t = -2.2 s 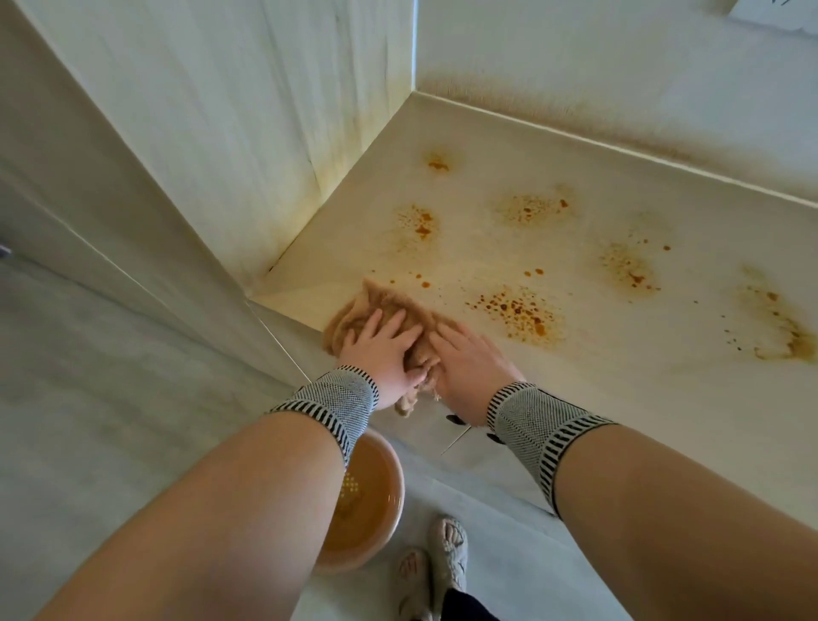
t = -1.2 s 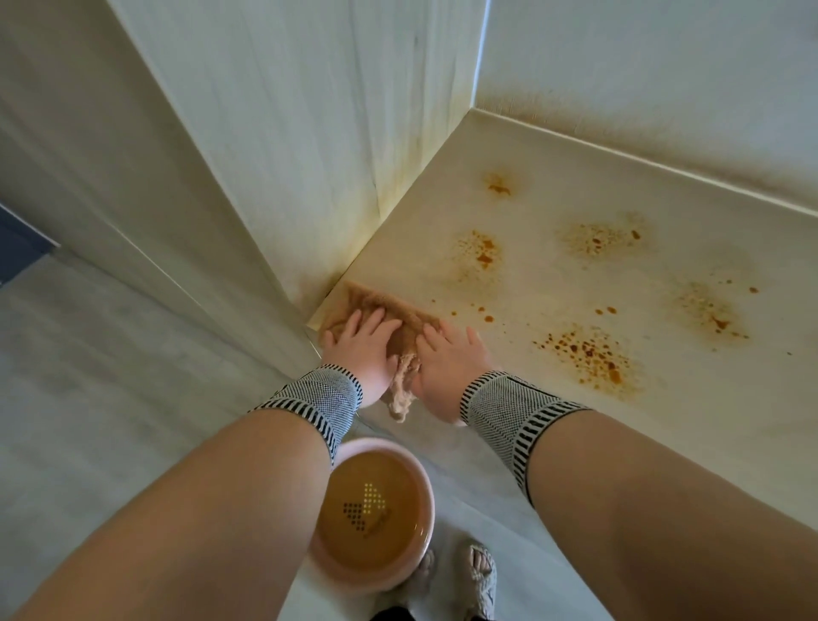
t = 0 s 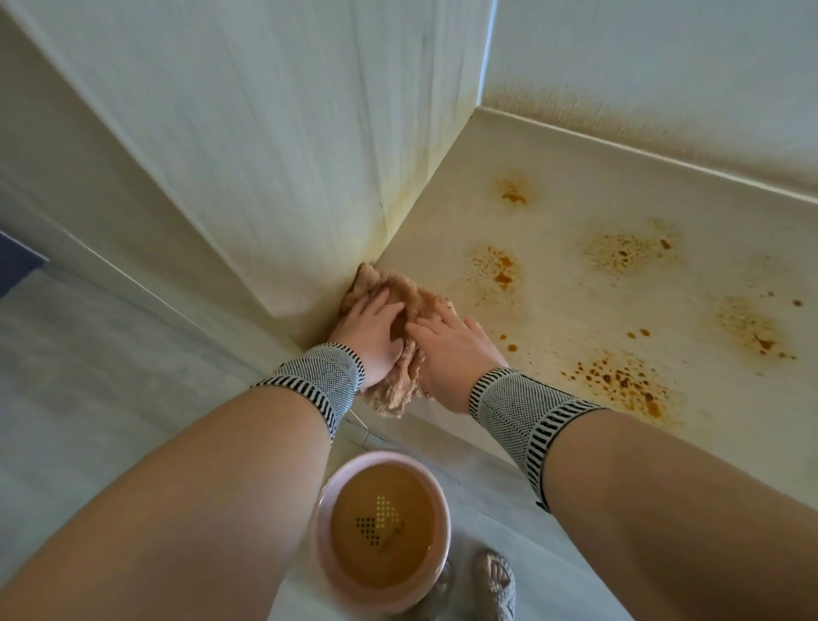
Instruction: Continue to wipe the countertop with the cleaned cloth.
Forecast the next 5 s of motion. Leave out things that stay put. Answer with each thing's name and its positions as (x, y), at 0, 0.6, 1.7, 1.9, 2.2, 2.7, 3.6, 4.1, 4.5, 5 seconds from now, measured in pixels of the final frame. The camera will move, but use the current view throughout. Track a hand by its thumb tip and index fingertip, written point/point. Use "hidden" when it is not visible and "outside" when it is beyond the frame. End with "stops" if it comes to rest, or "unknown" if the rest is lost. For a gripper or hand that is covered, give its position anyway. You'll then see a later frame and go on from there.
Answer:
tan cleaning cloth: (397, 328) (387, 339) (385, 338) (377, 349) (376, 352) (398, 321) (398, 315) (408, 291) (380, 350) (495, 410)
left hand: (402, 335)/(400, 293) (382, 348)/(384, 302) (388, 346)/(384, 298) (379, 364)/(374, 317) (371, 364)/(377, 315) (391, 325)/(398, 274) (388, 320)/(386, 284) (407, 306)/(402, 259) (388, 370)/(379, 334) (487, 415)/(493, 384)
right hand: (424, 354)/(405, 314) (411, 367)/(393, 324) (410, 360)/(389, 317) (403, 376)/(387, 346) (397, 367)/(391, 367) (433, 339)/(412, 320) (407, 324)/(395, 298) (418, 301)/(404, 265) (393, 377)/(379, 337) (513, 447)/(496, 405)

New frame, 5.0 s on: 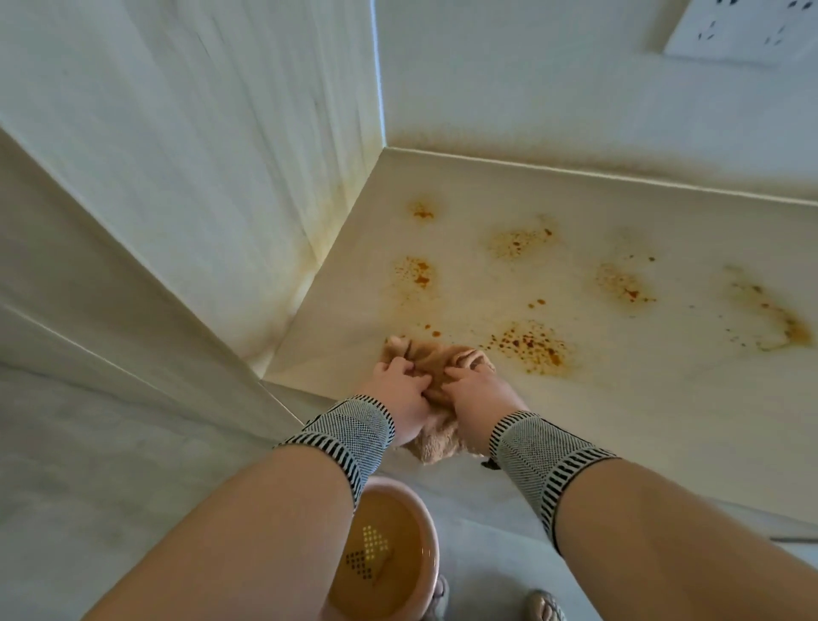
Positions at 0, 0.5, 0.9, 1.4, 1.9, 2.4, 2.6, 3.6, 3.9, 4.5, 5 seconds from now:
tan cleaning cloth: (436, 387) (611, 412) (716, 409) (748, 416) (759, 423) (720, 430) (797, 426) outside (779, 412) (775, 401) (790, 387)
left hand: (426, 389)/(431, 366) (555, 399)/(575, 383) (593, 416)/(594, 368) (633, 442)/(600, 389) (624, 442)/(589, 391) (633, 441)/(595, 393) (646, 439)/(604, 417) (718, 412)/(690, 358) (707, 410)/(673, 350) (715, 409)/(672, 353) (712, 415)/(672, 354)
right hand: (456, 415)/(438, 385) (567, 412)/(580, 371) (705, 409)/(698, 374) (709, 419)/(729, 378) (735, 431)/(720, 385) (700, 436)/(691, 387) (750, 427)/(785, 392) (807, 412)/outside (764, 412)/(723, 368) (764, 411)/(716, 375) (781, 397)/(737, 353)

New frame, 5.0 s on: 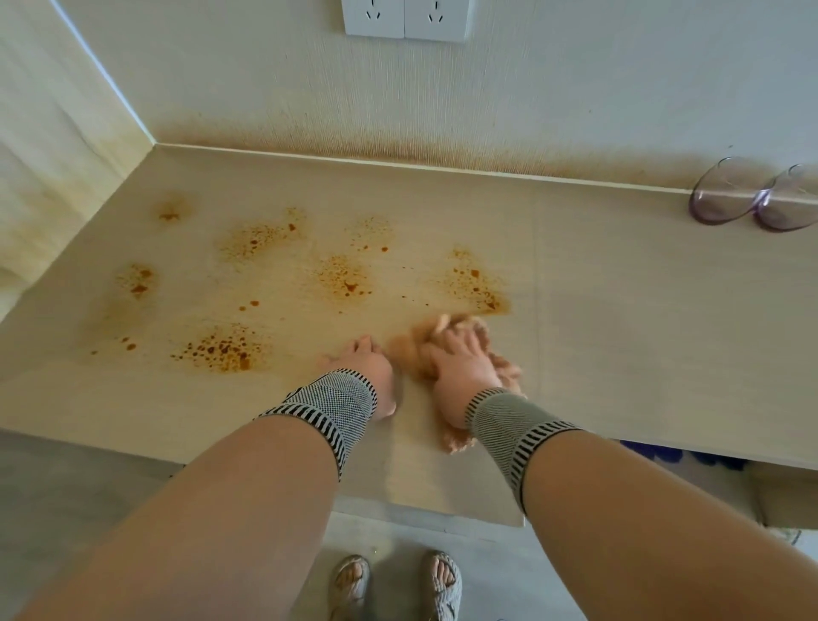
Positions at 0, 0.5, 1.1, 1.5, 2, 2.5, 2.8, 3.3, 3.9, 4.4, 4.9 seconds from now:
tan cleaning cloth: (458, 369) (506, 353) (508, 339) (515, 336) (493, 333) (466, 334) (455, 327) (493, 318) (471, 298) (474, 289) (472, 278)
left hand: (384, 404)/(372, 345) (386, 404)/(372, 339) (392, 371)/(370, 323) (403, 381)/(381, 309) (401, 379)/(380, 312) (402, 362)/(380, 318) (399, 340)/(376, 318) (397, 342)/(386, 283) (399, 305)/(384, 278) (414, 299)/(397, 259) (412, 293)/(399, 262)
right hand: (443, 380)/(421, 339) (490, 360)/(495, 313) (485, 343)/(502, 309) (510, 339)/(505, 305) (489, 342)/(468, 301) (461, 336)/(446, 309) (429, 340)/(425, 302) (471, 318)/(493, 286) (452, 298)/(463, 271) (458, 287)/(463, 259) (459, 275)/(461, 249)

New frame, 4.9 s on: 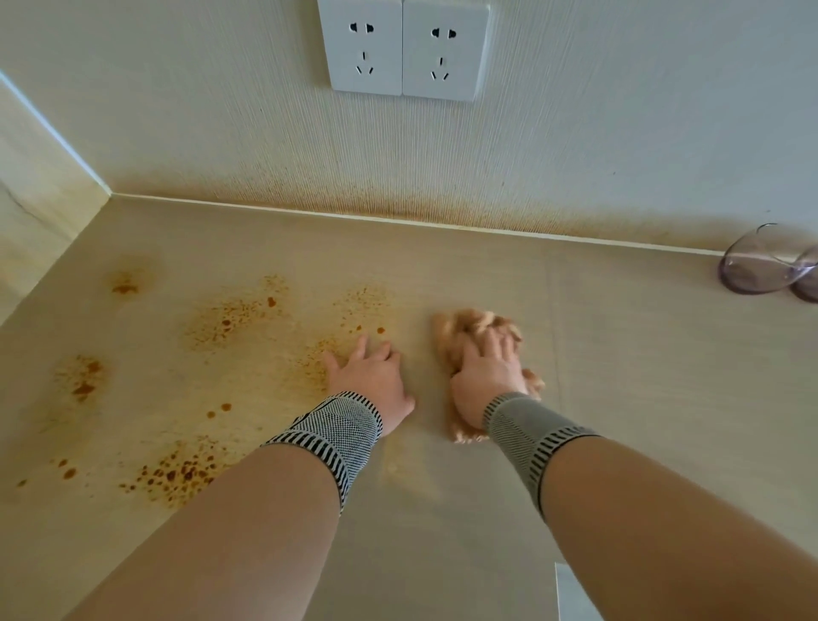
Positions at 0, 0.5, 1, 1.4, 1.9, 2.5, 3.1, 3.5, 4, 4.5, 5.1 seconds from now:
tan cleaning cloth: (483, 366) (477, 351) (473, 338) (521, 327) (505, 327) (480, 322) (442, 316) (474, 303) (466, 306) (469, 308) (483, 316)
left hand: (415, 389)/(397, 345) (407, 368)/(383, 324) (410, 356)/(381, 309) (412, 355)/(382, 308) (412, 355)/(383, 309) (411, 356)/(382, 309) (390, 336)/(361, 297) (361, 340)/(323, 297) (359, 338)/(322, 296) (360, 338)/(322, 296) (348, 312)/(328, 285)
right hand: (468, 365)/(469, 328) (460, 355)/(450, 306) (462, 335)/(453, 302) (513, 331)/(514, 300) (498, 327)/(504, 298) (458, 323)/(470, 284) (429, 311)/(424, 266) (462, 300)/(477, 266) (457, 305)/(468, 277) (456, 305)/(459, 278) (466, 308)/(482, 286)

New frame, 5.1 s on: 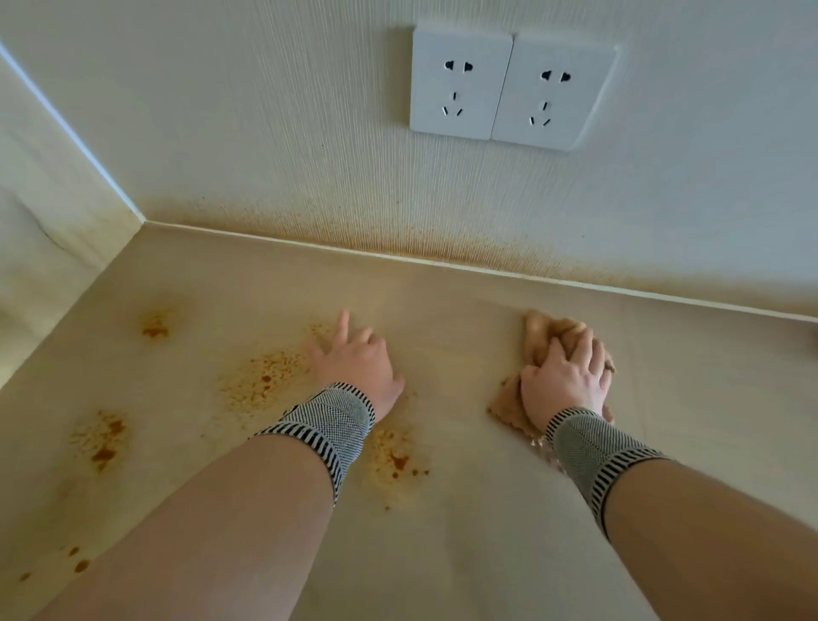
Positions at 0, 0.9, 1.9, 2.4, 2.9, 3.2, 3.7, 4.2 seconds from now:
tan cleaning cloth: (555, 379) (441, 349) (502, 388) (503, 415) (498, 412) (516, 430) (527, 468) (515, 483)
left hand: (405, 370)/(379, 335) (406, 350)/(386, 312) (402, 391)/(381, 351) (392, 446)/(367, 391) (378, 457)/(366, 393) (375, 456)/(367, 393) (382, 455)/(369, 395) (374, 479)/(361, 409)
right hand: (536, 371)/(550, 343) (428, 338)/(407, 311) (481, 384)/(480, 337) (478, 413)/(481, 366) (465, 410)/(476, 361) (495, 426)/(497, 375) (503, 464)/(508, 406) (490, 478)/(495, 419)

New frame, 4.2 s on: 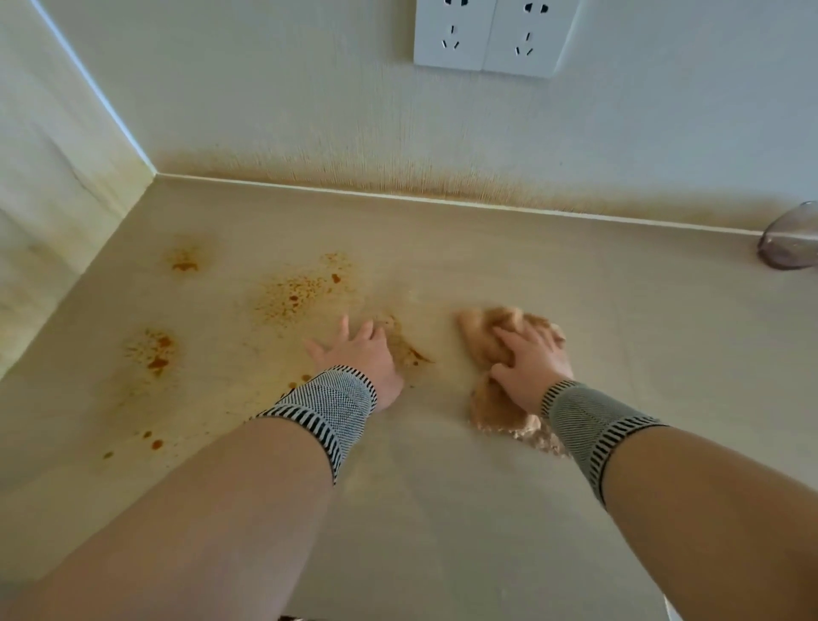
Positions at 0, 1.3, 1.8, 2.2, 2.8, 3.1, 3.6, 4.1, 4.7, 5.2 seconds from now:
tan cleaning cloth: (514, 369) (482, 424) (445, 432) (505, 424) (429, 468) (533, 455) (511, 457) (512, 464) (487, 481) (498, 492)
left hand: (397, 370)/(380, 319) (417, 452)/(383, 373) (406, 453)/(372, 379) (384, 490)/(353, 402) (384, 496)/(354, 406) (376, 493)/(340, 406) (349, 526)/(325, 430) (347, 527)/(324, 432) (329, 547)/(307, 446) (324, 555)/(306, 450)
right hand: (494, 365)/(494, 322) (464, 431)/(443, 377) (428, 433)/(416, 379) (473, 428)/(486, 382) (415, 475)/(389, 417) (514, 458)/(514, 402) (495, 462)/(500, 407) (494, 465)/(496, 410) (449, 484)/(475, 433) (459, 495)/(492, 448)

